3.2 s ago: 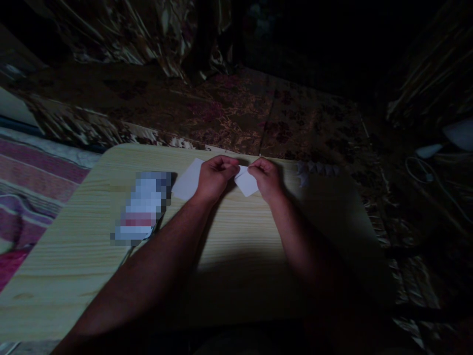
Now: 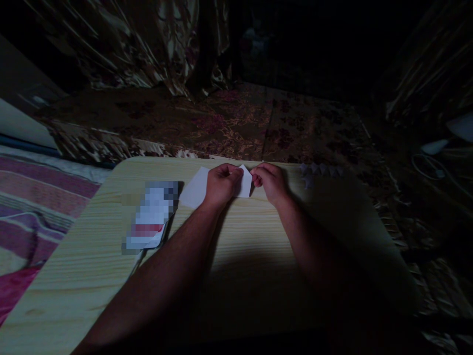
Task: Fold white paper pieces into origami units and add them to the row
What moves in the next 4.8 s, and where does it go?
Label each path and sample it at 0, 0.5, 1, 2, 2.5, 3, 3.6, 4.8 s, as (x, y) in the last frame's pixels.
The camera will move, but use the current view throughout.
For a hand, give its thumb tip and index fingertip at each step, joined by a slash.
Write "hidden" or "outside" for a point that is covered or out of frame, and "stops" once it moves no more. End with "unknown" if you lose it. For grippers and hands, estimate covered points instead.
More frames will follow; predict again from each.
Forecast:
right hand: (254, 170)/(254, 174) (249, 174)/(251, 177) (247, 180)/(249, 182) (249, 177)/(251, 179) stops

